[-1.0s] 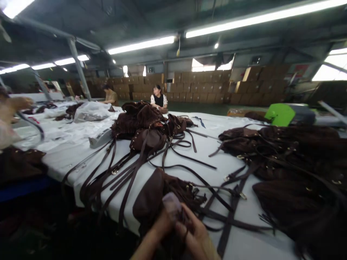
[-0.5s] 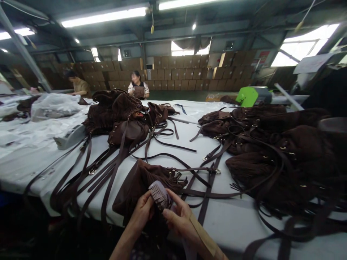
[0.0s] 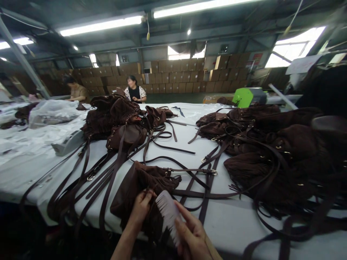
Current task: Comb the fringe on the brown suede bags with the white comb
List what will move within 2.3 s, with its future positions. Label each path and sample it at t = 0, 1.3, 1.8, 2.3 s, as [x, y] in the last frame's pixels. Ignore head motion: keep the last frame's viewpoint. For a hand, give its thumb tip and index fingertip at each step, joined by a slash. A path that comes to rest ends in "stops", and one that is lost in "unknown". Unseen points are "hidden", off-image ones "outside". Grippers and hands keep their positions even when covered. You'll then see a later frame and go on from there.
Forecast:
white comb: [169, 213] [169, 182] [187, 190] hidden
brown suede fringed bag: [144, 195] [147, 186] [161, 203] [155, 203]
left hand: [154, 189]/[154, 197] [158, 165]/[154, 179] [152, 182]/[148, 193] [143, 204]/[138, 217]
right hand: [177, 220]/[172, 205] [160, 187]/[164, 181] [182, 203]/[184, 194] unknown

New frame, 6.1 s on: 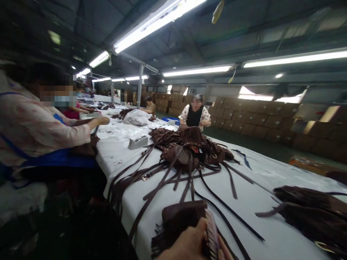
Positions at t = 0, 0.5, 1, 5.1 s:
white comb: hidden hidden [216, 250] outside
brown suede fringed bag: [182, 225] [183, 235] [185, 246] [193, 238]

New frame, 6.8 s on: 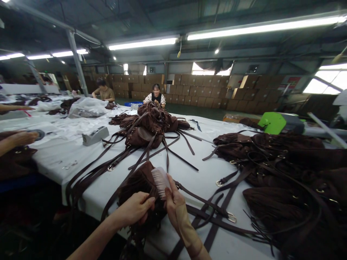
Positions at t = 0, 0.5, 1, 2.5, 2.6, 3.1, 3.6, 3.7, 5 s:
white comb: [161, 183] [158, 197] [166, 198] [175, 217] [179, 216] [176, 218] [178, 210] [176, 208] [167, 223]
brown suede fringed bag: [142, 194] [141, 208] [138, 205] [134, 200] [135, 198] [132, 200] [146, 194] [146, 194] [144, 199]
left hand: [155, 197]/[151, 210] [144, 167]/[143, 165] [161, 205]/[171, 202] [145, 171]/[144, 178] [137, 176]/[135, 182] [154, 195]/[151, 191] [159, 197]/[161, 199] [158, 195]/[160, 198] [157, 187]/[157, 200]
right hand: [164, 188]/[162, 177] [161, 195]/[148, 192] [169, 194]/[161, 192] [182, 218]/[177, 226] [186, 220]/[180, 227] [182, 226]/[176, 230] [182, 217]/[177, 216] [181, 214]/[178, 211] [166, 242]/[169, 217]

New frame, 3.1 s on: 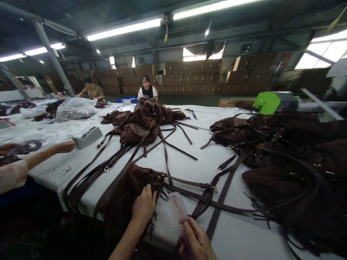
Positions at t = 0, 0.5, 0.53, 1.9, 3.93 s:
white comb: [178, 211] [179, 203] [177, 201] [168, 218] [201, 201]
brown suede fringed bag: [133, 199] [145, 191] [145, 191] [144, 196] [141, 197]
left hand: [154, 191]/[151, 187] [158, 192]/[161, 194] [158, 191]/[160, 193] [156, 182]/[157, 195] [179, 210]/[174, 212]
right hand: [185, 218]/[179, 222] [184, 210]/[179, 208] [182, 207]/[179, 203] [168, 238]/[170, 212] [199, 203]/[197, 196]

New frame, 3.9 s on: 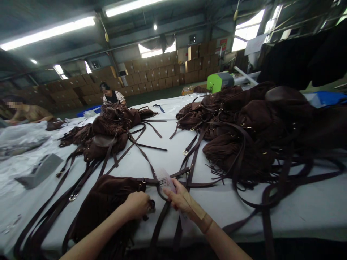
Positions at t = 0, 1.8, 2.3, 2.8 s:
white comb: [167, 186] [208, 184] [212, 180] [218, 175]
brown suede fringed bag: [108, 209] [118, 210] [108, 195] [85, 135]
left hand: [152, 202]/[148, 206] [98, 204]/[96, 208] [73, 177]/[77, 176] [89, 153]/[91, 153]
right hand: [163, 189]/[165, 183] [207, 187]/[206, 194] unknown

